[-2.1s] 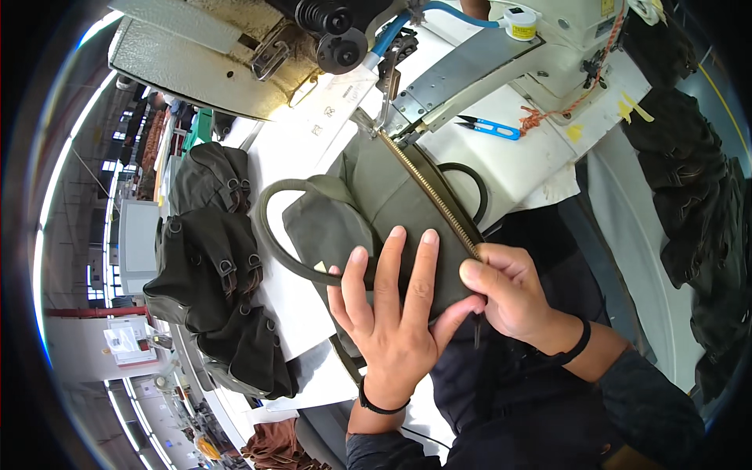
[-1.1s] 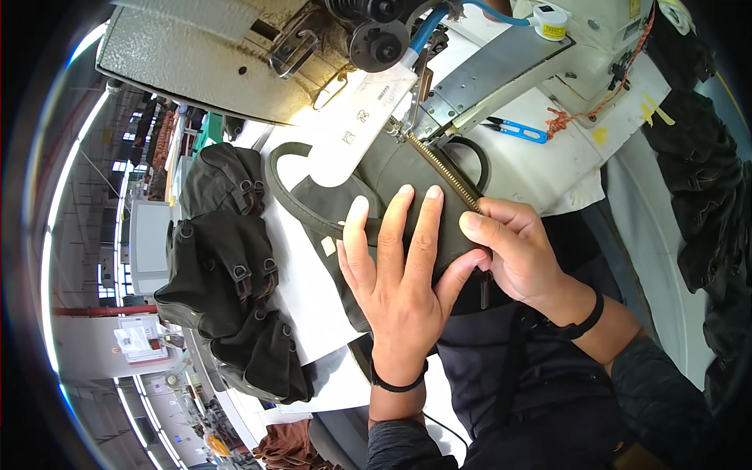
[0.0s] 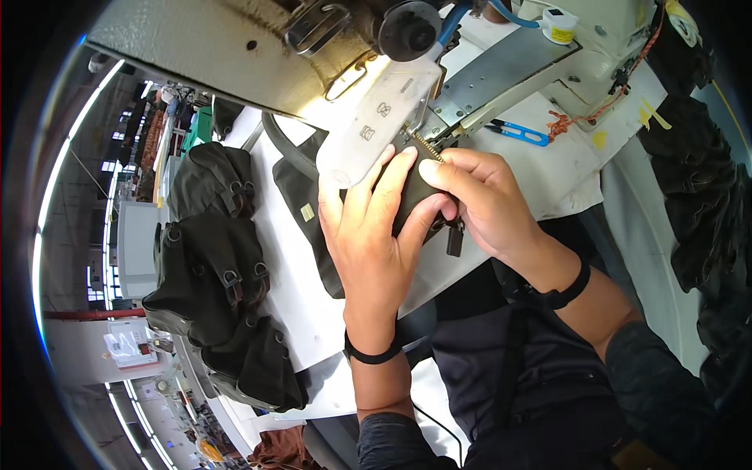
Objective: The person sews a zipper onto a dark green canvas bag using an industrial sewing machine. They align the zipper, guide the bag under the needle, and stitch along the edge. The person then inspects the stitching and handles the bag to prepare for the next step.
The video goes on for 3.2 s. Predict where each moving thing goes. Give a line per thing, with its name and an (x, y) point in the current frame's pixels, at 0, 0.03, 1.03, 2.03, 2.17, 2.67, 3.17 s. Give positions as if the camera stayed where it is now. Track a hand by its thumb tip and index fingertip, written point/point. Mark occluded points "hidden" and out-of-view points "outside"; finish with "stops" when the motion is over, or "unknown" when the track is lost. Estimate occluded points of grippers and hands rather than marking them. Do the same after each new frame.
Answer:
dark green canvas bag with zipper: (358, 194) (359, 195) (355, 200) (341, 189) (337, 191) (339, 189) (334, 192)
left hand: (437, 201)/(406, 155) (436, 200)/(406, 155) (425, 181)/(410, 162) (414, 172)/(392, 141) (401, 165)/(389, 138) (388, 161)/(395, 145) (389, 156)/(394, 142)
right hand: (429, 166)/(442, 200) (429, 165)/(442, 199) (429, 156)/(425, 178) (447, 114)/(459, 135) (419, 111)/(431, 137) (416, 110)/(428, 135) (417, 109)/(419, 125)

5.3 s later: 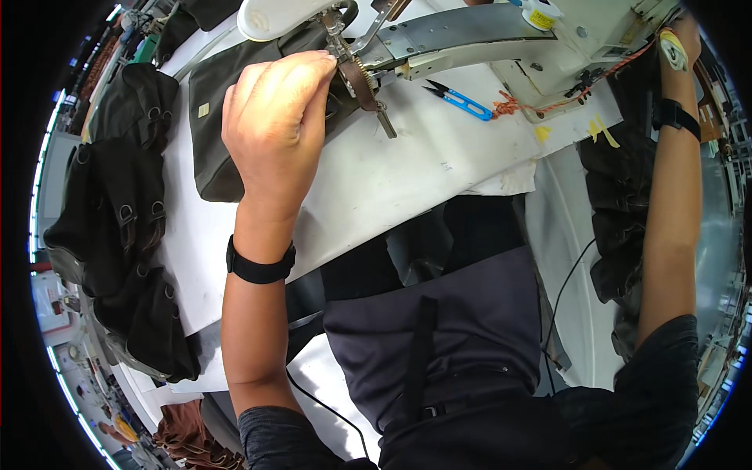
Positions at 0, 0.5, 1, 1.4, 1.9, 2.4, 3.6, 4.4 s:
dark green canvas bag with zipper: (261, 112) (260, 112) (257, 110) (243, 108) (243, 108) (277, 116) (324, 207) (345, 210)
left hand: (326, 74)/(329, 68) (326, 78)/(331, 66) (326, 78)/(331, 67) (335, 81)/(337, 69) (337, 76)/(337, 67) (306, 52)/(323, 38) (323, 80)/(322, 94) (325, 98)/(342, 102)

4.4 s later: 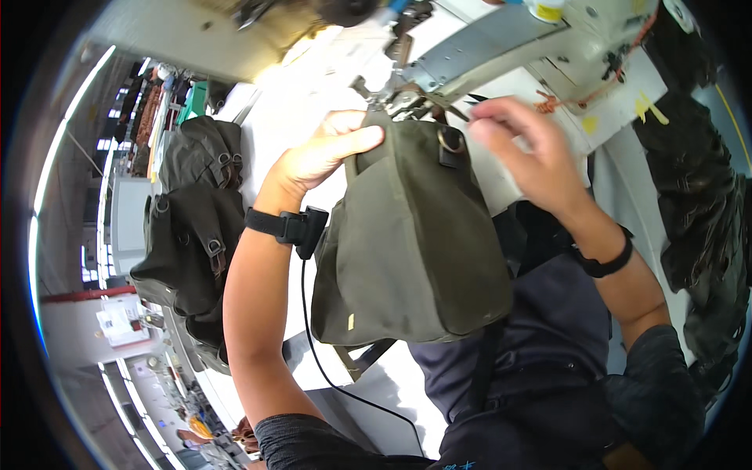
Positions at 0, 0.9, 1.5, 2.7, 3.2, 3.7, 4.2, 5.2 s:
dark green canvas bag with zipper: (411, 229) (417, 225) (436, 211) (436, 204) (429, 198) (409, 199) (359, 193) (338, 179)
left hand: (375, 135)/(393, 133) (398, 143)/(393, 141) (376, 128)/(357, 130) (381, 122)/(369, 108) (375, 111)/(366, 91) (340, 107)/(337, 87) (382, 281)/(352, 181) (404, 190)/(376, 120)
right hand: (467, 127)/(461, 106) (425, 146)/(405, 141) (443, 108)/(457, 88) (424, 86)/(430, 81) (421, 84)/(424, 85) (418, 116)/(437, 100) (405, 142)/(407, 162) (410, 130)/(425, 161)

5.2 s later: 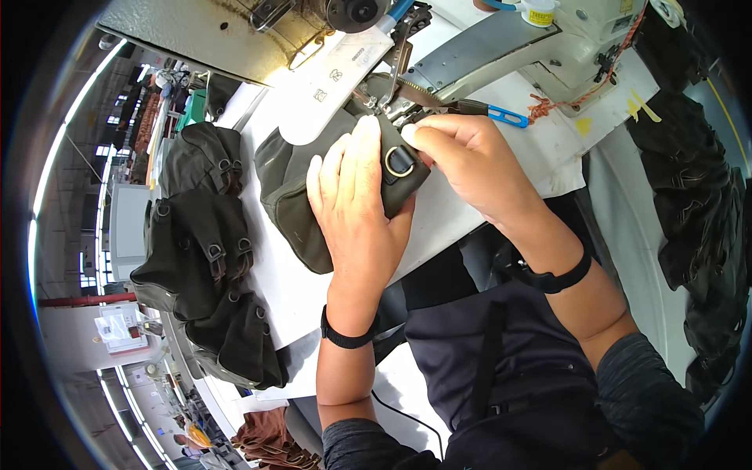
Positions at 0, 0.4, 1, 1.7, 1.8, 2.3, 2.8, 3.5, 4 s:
dark green canvas bag with zipper: (338, 182) (340, 180) (332, 169) (334, 167) (333, 162) (322, 165) (330, 167) (336, 154) (334, 145)
left hand: (402, 193)/(375, 124) (401, 196)/(375, 125) (398, 182)/(361, 112) (383, 147)/(354, 132) (379, 147)/(358, 136) (371, 150)/(364, 143) (385, 148)/(376, 148) (371, 131)/(363, 129) (358, 118)/(356, 120)
right hand: (408, 134)/(423, 164) (417, 137)/(434, 171) (410, 126)/(415, 152) (450, 153)/(448, 130) (449, 145)/(444, 114) (413, 172)/(411, 158) (414, 163)/(414, 167) (411, 139)/(404, 147) (410, 138)/(408, 149)

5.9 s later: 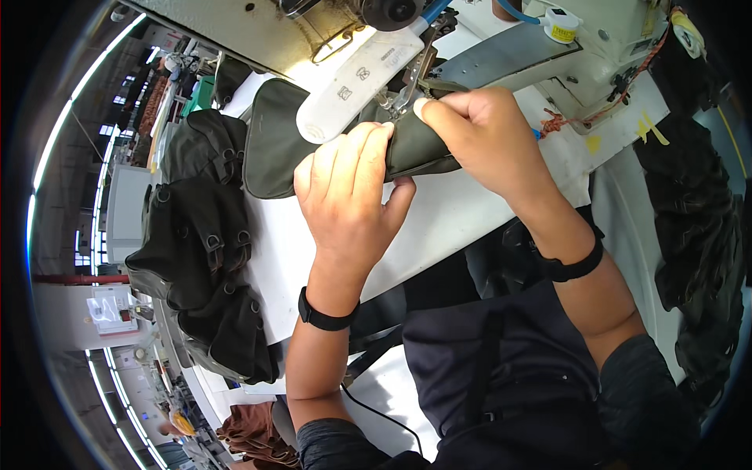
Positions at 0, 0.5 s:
right hand: (419, 104)/(435, 136) (444, 122)/(445, 120)

